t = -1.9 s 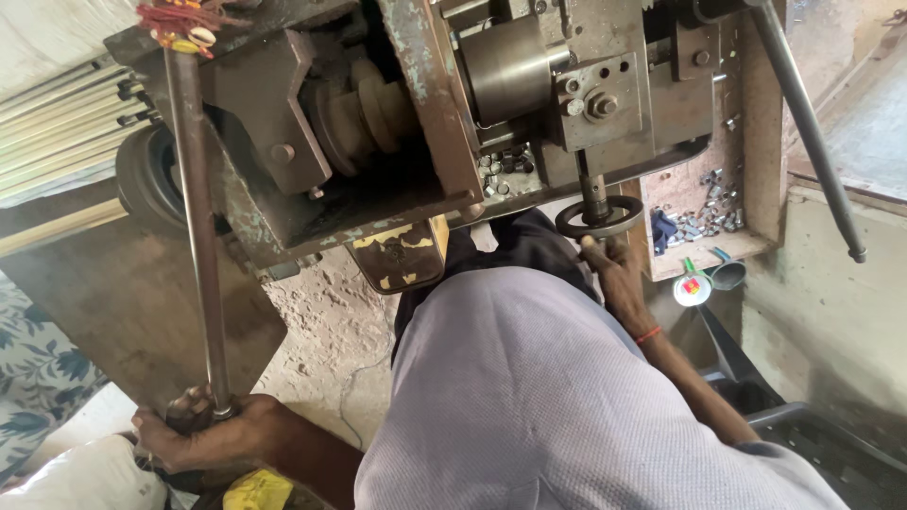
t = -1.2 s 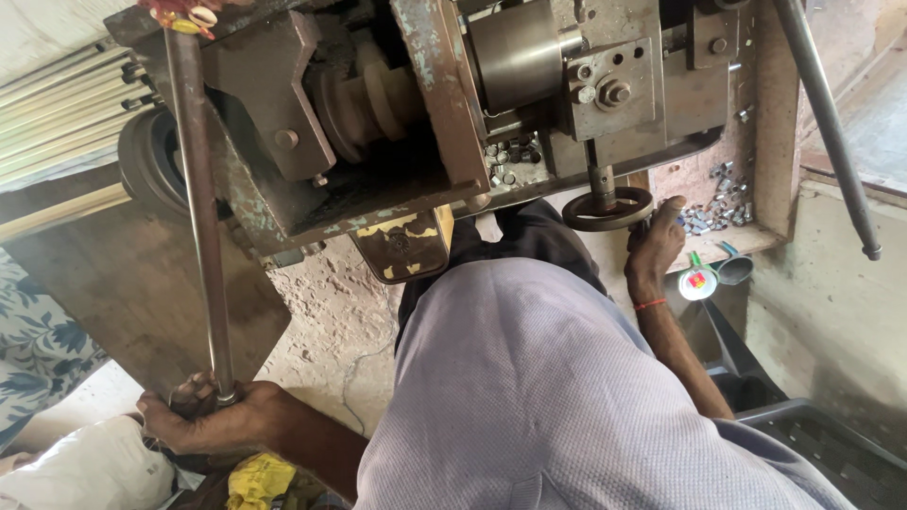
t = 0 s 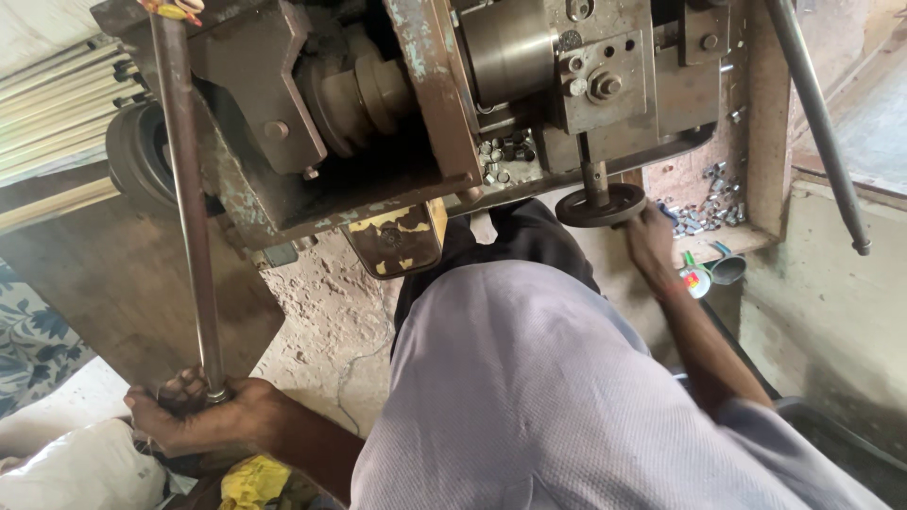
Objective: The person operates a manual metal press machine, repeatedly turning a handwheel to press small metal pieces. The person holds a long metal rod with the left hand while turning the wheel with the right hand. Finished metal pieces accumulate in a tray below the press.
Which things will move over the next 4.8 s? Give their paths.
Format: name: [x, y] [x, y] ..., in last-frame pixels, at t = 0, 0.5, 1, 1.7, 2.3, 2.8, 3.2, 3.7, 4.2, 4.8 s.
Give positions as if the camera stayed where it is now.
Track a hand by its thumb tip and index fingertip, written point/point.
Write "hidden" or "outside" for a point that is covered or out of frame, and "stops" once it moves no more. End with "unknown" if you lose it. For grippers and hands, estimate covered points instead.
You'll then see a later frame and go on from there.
left hand: [126, 407]/[141, 393] [171, 414]/[167, 391] [120, 408]/[135, 399] [131, 409]/[140, 395] [126, 402]/[146, 389] [203, 385]/[172, 393] [129, 411]/[150, 397] [131, 412]/[148, 392] [129, 411]/[154, 395] [131, 412]/[143, 386]
right hand: [629, 209]/[617, 207] [608, 219]/[605, 202] [592, 216]/[590, 206] [671, 186]/[635, 233] [580, 206]/[572, 209] [604, 215]/[602, 202] [617, 231]/[604, 230] [650, 193]/[616, 197] [674, 185]/[638, 229] [633, 210]/[624, 220]

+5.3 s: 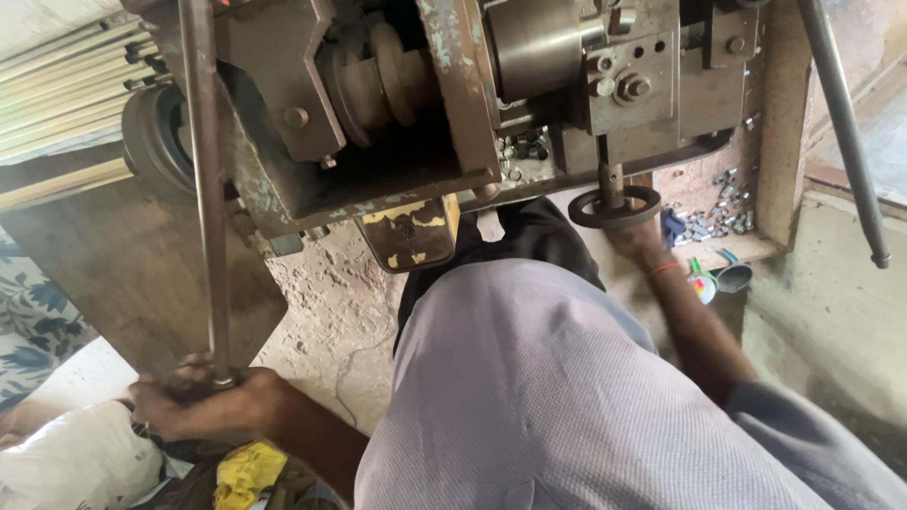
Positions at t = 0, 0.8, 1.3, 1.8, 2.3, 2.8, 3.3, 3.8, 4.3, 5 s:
long steel lever rod with red thread: [210, 190] [206, 190] [207, 189] [203, 190] [205, 195] [211, 195] [209, 191] [218, 191] [227, 215] [215, 193]
left hand: [137, 403]/[148, 380] [128, 395]/[142, 373] [131, 395]/[149, 377] [137, 397]/[143, 370] [138, 403]/[146, 382] [134, 398]/[141, 372] [175, 384]/[144, 377] [187, 374]/[156, 379] [195, 381]/[163, 391] [152, 412]/[118, 393]
right hand: [596, 215]/[595, 210] [674, 191]/[628, 202] [678, 191]/[641, 213] [633, 223]/[623, 235] [576, 220]/[573, 211] [584, 233]/[584, 229] [683, 192]/[636, 208] [597, 221]/[586, 234] [576, 238]/[579, 223] [628, 216]/[626, 206]

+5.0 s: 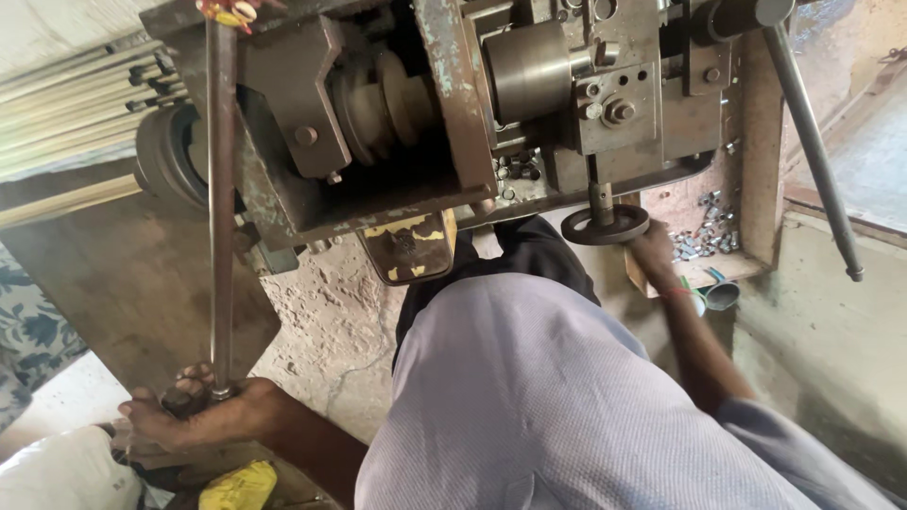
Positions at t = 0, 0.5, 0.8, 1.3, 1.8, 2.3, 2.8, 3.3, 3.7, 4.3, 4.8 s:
left hand: [153, 423]/[119, 406] [173, 414]/[140, 405] [164, 421]/[137, 399] [167, 404]/[124, 406] [227, 373]/[171, 410] [135, 420]/[139, 387] [137, 413]/[146, 382] [144, 416]/[149, 385] [137, 407]/[146, 386] [199, 390]/[153, 397] [160, 408]/[145, 388]
right hand: [617, 232]/[615, 223] [666, 210]/[624, 226] [675, 208]/[642, 250] [566, 242]/[564, 230] [576, 224]/[583, 227] [623, 232]/[616, 237] [663, 209]/[622, 213] [674, 200]/[635, 241] [577, 237]/[576, 229] [597, 223]/[596, 215] [577, 237]/[585, 230]

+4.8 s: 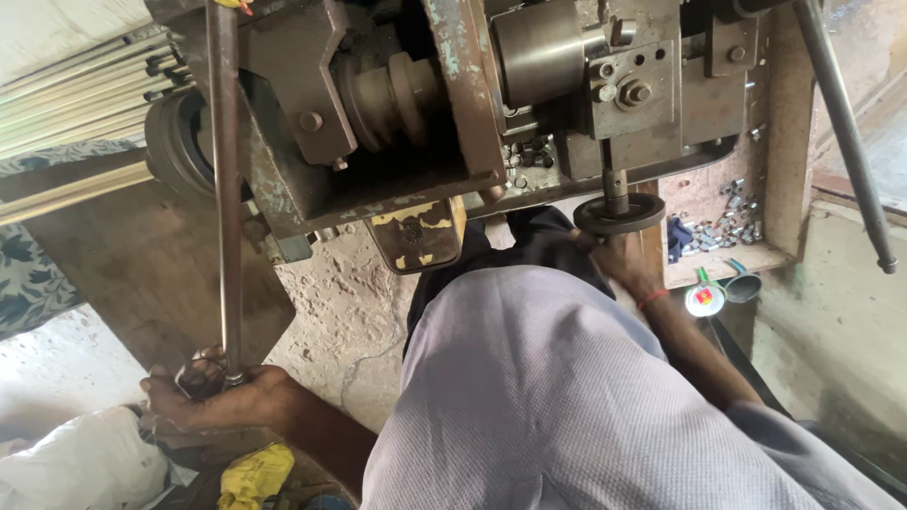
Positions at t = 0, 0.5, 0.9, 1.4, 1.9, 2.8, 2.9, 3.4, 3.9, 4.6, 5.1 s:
left hand: [169, 396]/[155, 376] [155, 398]/[161, 368] [154, 399]/[160, 368] [152, 393]/[164, 367] [155, 390]/[155, 375] [146, 394]/[158, 369] [147, 392]/[159, 369] [151, 396]/[161, 371] [210, 374]/[166, 383] [146, 397]/[160, 370] [151, 400]/[156, 368]
right hand: [590, 227]/[599, 219] [687, 196]/[644, 235] [676, 194]/[644, 234] [641, 230]/[625, 240] [584, 225]/[586, 211] [689, 190]/[643, 219] [690, 191]/[650, 231] [578, 226]/[582, 227] [567, 230]/[568, 215] [600, 214]/[604, 212] [686, 193]/[636, 204]

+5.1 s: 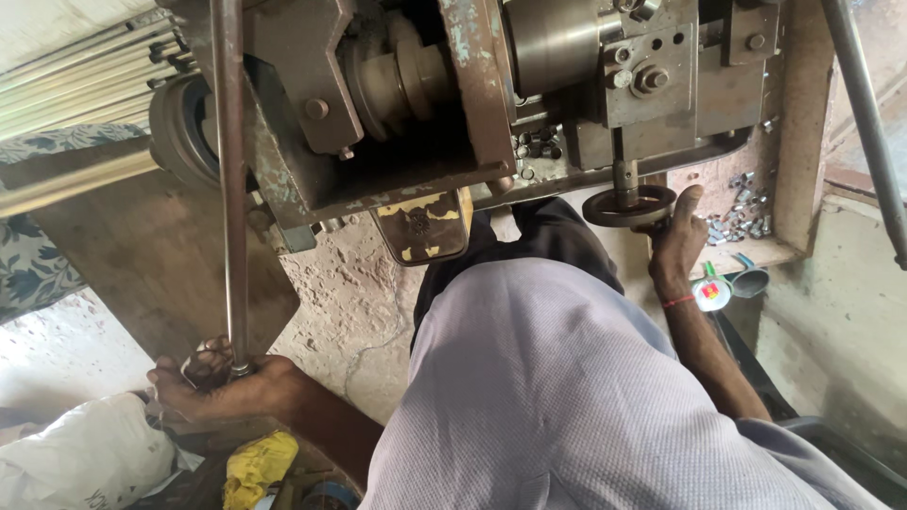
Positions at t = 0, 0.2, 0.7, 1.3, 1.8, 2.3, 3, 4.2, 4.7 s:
left hand: [156, 390]/[161, 358] [154, 386]/[165, 361] [156, 388]/[167, 361] [224, 359]/[176, 375] [161, 391]/[162, 362] [209, 369]/[164, 372] [230, 334]/[167, 374] [151, 389]/[161, 358] [188, 369]/[151, 370]
right hand: [702, 191]/[648, 201] [702, 189]/[658, 230] [589, 218]/[594, 220] [626, 217]/[617, 205] [645, 208]/[644, 200] [699, 189]/[647, 205] [598, 218]/[606, 222] [608, 215]/[612, 212] [703, 192]/[647, 205]

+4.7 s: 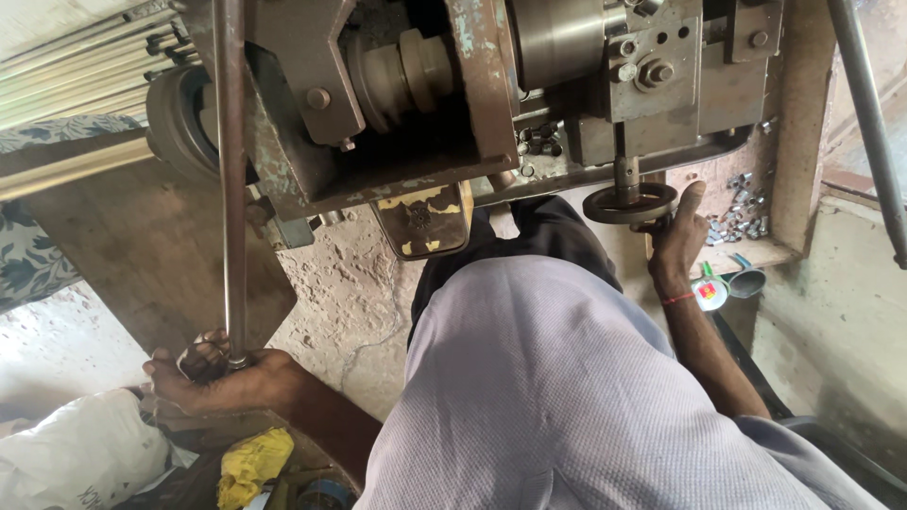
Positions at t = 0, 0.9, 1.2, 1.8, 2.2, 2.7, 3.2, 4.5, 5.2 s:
left hand: [187, 364]/[148, 365] [150, 374]/[161, 352] [167, 382]/[170, 356] [146, 373]/[160, 351] [152, 372]/[163, 353] [157, 373]/[164, 349] [157, 377]/[162, 347] [148, 372]/[160, 349] [226, 330]/[162, 369]
right hand: [704, 190]/[648, 202] [650, 213]/[639, 220] [601, 222]/[595, 220] [625, 210]/[624, 209] [696, 187]/[648, 193] [705, 184]/[659, 217] [665, 212]/[654, 227] [703, 185]/[653, 213] [636, 207]/[617, 239]

